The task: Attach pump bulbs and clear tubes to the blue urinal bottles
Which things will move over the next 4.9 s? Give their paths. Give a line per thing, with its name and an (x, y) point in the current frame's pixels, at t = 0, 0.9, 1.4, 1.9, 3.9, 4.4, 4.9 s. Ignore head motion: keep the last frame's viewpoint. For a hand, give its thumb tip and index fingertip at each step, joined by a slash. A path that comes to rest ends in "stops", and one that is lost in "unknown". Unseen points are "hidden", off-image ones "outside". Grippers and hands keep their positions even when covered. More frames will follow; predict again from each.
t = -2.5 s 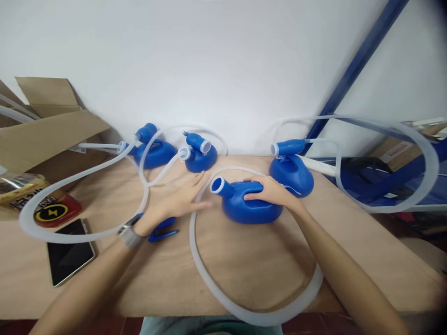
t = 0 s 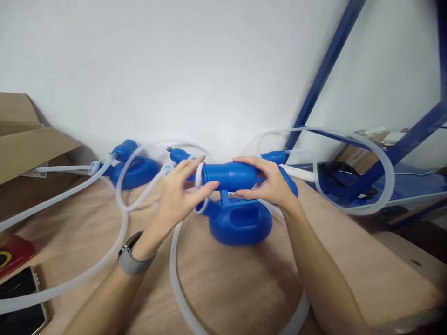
blue pump bulb with handle: (230, 176) (228, 188) (223, 184) (220, 174) (210, 208) (215, 208) (209, 198)
white plastic ring: (199, 175) (200, 188) (197, 182) (202, 163) hidden (185, 214) (193, 215)
translucent cap with strap: hidden (161, 228) (161, 228) hidden (186, 184) (186, 207) (194, 211)
left hand: (219, 181)/(208, 158) (226, 194)/(212, 166) (193, 184)/(195, 155) (174, 226)/(175, 216) (191, 169)/(191, 158) (190, 171)/(206, 163) (196, 173)/(204, 175)
right hand: (231, 194)/(231, 161) (229, 209)/(227, 173) (223, 199)/(221, 168) (223, 177)/(220, 167) (213, 185)/(207, 185) unknown

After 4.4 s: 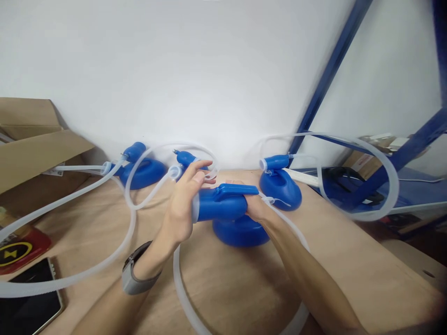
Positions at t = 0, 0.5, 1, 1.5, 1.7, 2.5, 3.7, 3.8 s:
blue pump bulb with handle: (221, 205) (215, 196) (218, 205) (220, 203) (220, 205) (211, 206) stops
white plastic ring: (196, 207) (201, 210) (206, 212) (204, 207) (201, 213) (197, 217) hidden hidden
translucent cap with strap: (193, 205) (201, 209) (213, 187) (216, 182) (216, 187) (211, 188) (216, 190) (215, 189)
left hand: (200, 171)/(212, 165) (203, 174)/(210, 175) (205, 185)/(217, 186) (215, 174)/(227, 180) (215, 184)/(218, 182) (214, 188)/(213, 181) (216, 192)/(216, 188) (215, 189)/(216, 186)

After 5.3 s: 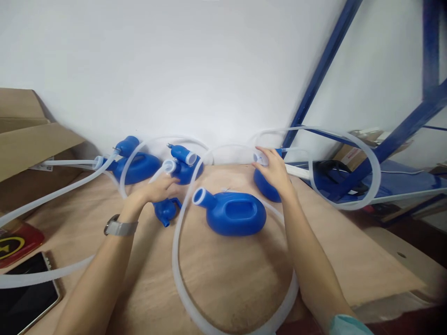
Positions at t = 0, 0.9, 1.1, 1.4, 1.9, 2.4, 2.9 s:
blue pump bulb with handle: (166, 210) (165, 200) stops
clear tube with end cap: (206, 326) (105, 211) (111, 213) (135, 226) (134, 226) (118, 240) (125, 238)
left hand: (186, 186)/(185, 179) (191, 192)/(193, 186) (201, 195)/(202, 186) (214, 206)/(204, 178) (216, 203)/(213, 187) (218, 193)/(213, 190) (214, 194)/(211, 194)
right hand: (253, 163)/(253, 148) (225, 209)/(220, 191) (224, 209)/(223, 194) (223, 210)/(225, 198) (223, 209)/(223, 197) (219, 193)/(221, 195) (216, 195)/(225, 201)

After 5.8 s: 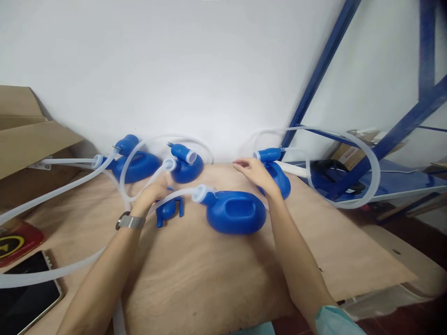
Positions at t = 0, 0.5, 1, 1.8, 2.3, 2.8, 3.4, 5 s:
blue pump bulb with handle: (168, 207) (169, 162) (169, 147) (185, 153) (198, 159) (207, 166) (216, 172) (184, 159)
clear tube with end cap: (157, 204) (158, 199) (146, 210) (153, 204) (322, 199) (331, 205) (316, 219) (319, 198)
white plastic ring: hidden hidden (131, 136) (143, 147) (152, 157) hidden hidden hidden
translucent cap with strap: hidden hidden (137, 127) (146, 143) (154, 157) (163, 163) (173, 169) (141, 153)
left hand: (178, 194)/(170, 189) (179, 168)/(173, 153) (149, 139)/(143, 133) unknown
right hand: (232, 165)/(229, 165) (246, 179)/(242, 179) (244, 163)/(238, 161) (252, 161)/(243, 157) (257, 149)/(247, 169) (280, 141)/(270, 171) (276, 150)/(265, 180) (238, 157)/(220, 162)

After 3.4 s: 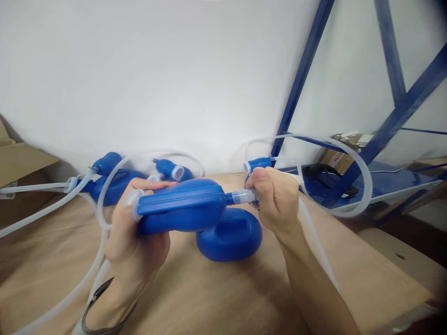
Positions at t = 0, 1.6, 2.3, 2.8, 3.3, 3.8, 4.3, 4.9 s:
blue urinal bottle: (231, 236) (231, 236) (231, 236) (231, 236) (231, 236) (231, 236) (234, 241) (255, 237)
blue pump bulb with handle: (185, 206) (156, 187) (162, 189) (168, 192) (176, 187) (215, 178) (224, 208) (246, 199)
clear tube with end cap: (314, 242) (317, 228) (346, 241) (342, 245) (344, 244) (355, 257) outside (236, 291)
translucent cap with strap: (135, 202) (101, 183) (112, 183) (119, 197) (132, 196) (190, 194) (210, 199) (230, 204)
left hand: (146, 190)/(159, 189) (112, 176)/(127, 175) (122, 178)/(140, 178) (123, 187)/(143, 181) (136, 185)/(150, 177) (196, 206)/(203, 180) (220, 228)/(220, 231) (237, 242)/(263, 229)
right hand: (258, 171)/(252, 203) (218, 179)/(202, 182) (212, 184)/(213, 207) (208, 181)/(223, 206) (211, 176)/(215, 197) (235, 167)/(227, 179) (244, 220)/(236, 207) (256, 217)/(257, 208)

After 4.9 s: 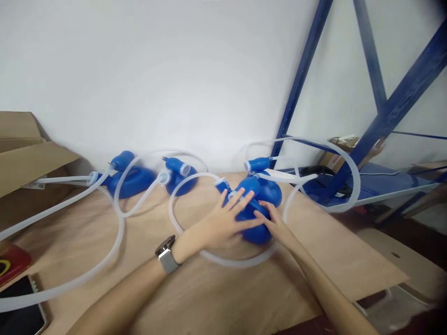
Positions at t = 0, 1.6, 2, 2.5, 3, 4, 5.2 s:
blue urinal bottle: (253, 223) (233, 184) stops
blue pump bulb with handle: (246, 191) (234, 164) stops
clear tube with end cap: (236, 263) (298, 175) stops
translucent cap with strap: (232, 195) (222, 165) stops
blue urinal bottle: (181, 182) (219, 235) (220, 232) (219, 232) (220, 233) (213, 219) (214, 222)
blue pump bulb with handle: (177, 167) (208, 209) (213, 204) (213, 205) (213, 206) (205, 195) (207, 197)
clear tube with end cap: (128, 168) (138, 166) (143, 165) (143, 164) (143, 165) (133, 164) (155, 184)
right hand: (255, 209)/(256, 202) (214, 226)/(210, 186) (217, 218)/(207, 202) (216, 216)/(207, 202) (217, 217)/(208, 205) (210, 207)/(204, 198) (212, 210)/(203, 197)

